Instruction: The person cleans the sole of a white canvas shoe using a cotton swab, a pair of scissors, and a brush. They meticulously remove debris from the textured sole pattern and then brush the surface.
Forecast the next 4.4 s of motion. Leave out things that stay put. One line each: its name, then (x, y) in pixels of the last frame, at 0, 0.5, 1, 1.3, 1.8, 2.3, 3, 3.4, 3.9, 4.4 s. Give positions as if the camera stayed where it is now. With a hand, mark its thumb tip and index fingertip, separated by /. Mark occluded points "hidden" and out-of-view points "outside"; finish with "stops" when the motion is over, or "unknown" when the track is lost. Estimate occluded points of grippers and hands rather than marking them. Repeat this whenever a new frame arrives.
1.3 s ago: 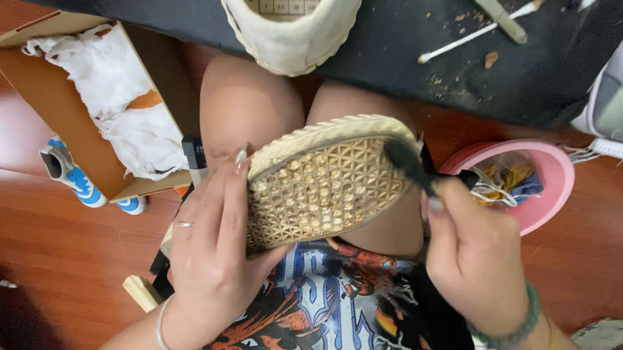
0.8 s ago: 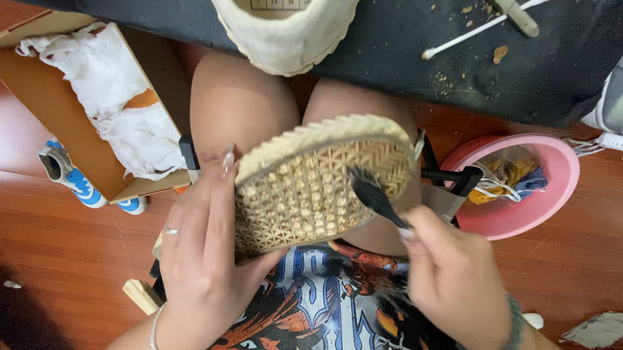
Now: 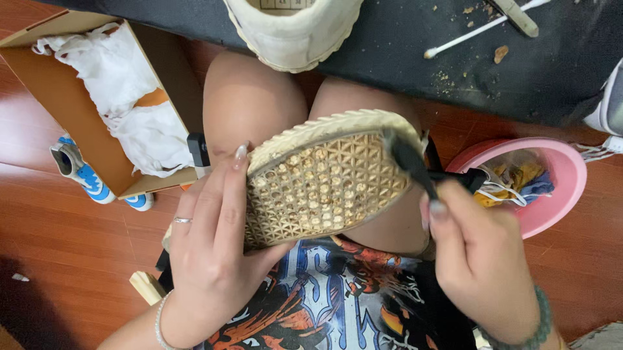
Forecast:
white canvas shoe with tan textured sole: (297, 187) (302, 190) (303, 185) (303, 191) (303, 184) (299, 192) (296, 192) (296, 195) (276, 194) (275, 201)
small black brush: (415, 167) (416, 205) (418, 175) (415, 189) (404, 169) (403, 196) (376, 203) (408, 188) (404, 179) (436, 154)
left hand: (289, 236)/(240, 158) (295, 234)/(244, 162) (294, 230)/(241, 163) (292, 232)/(241, 165) (293, 232)/(240, 164) (292, 238)/(240, 165) (290, 239)/(237, 162) (257, 284)/(167, 205) (244, 275)/(175, 219) (243, 275)/(178, 234)
right hand: (439, 207)/(430, 213) (437, 222)/(430, 228) (431, 209)/(424, 217) (435, 215)/(429, 213) (422, 213)/(423, 228) (425, 221)/(422, 234) (398, 228)/(404, 240) (418, 222)/(415, 238) (412, 220)/(416, 235) (417, 223)/(417, 222)

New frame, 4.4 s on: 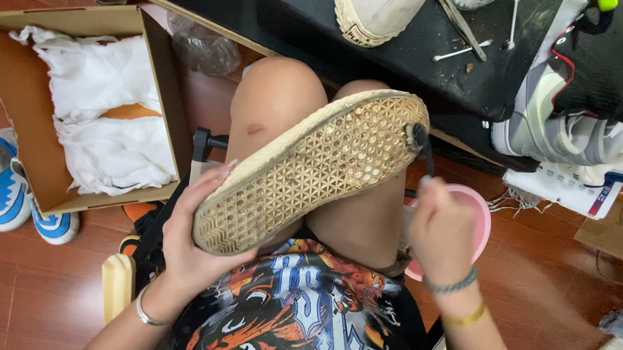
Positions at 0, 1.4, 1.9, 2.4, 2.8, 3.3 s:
white canvas shoe with tan textured sole: (311, 165) (337, 145) (330, 151) (330, 156) (339, 153) (339, 150)
small black brush: (425, 150) (392, 178) (387, 180) (364, 205) (324, 207) (340, 194)
left hand: (261, 242)/(221, 181) (276, 230)/(230, 177) (274, 229)/(227, 178) (274, 232)/(229, 184) (282, 235)/(235, 186) (283, 232)/(232, 182)
right hand: (412, 203)/(408, 208) (413, 201)/(412, 198) (414, 194)/(417, 202) (390, 220)/(395, 222) (378, 220)/(378, 215) (382, 213)/(381, 210)

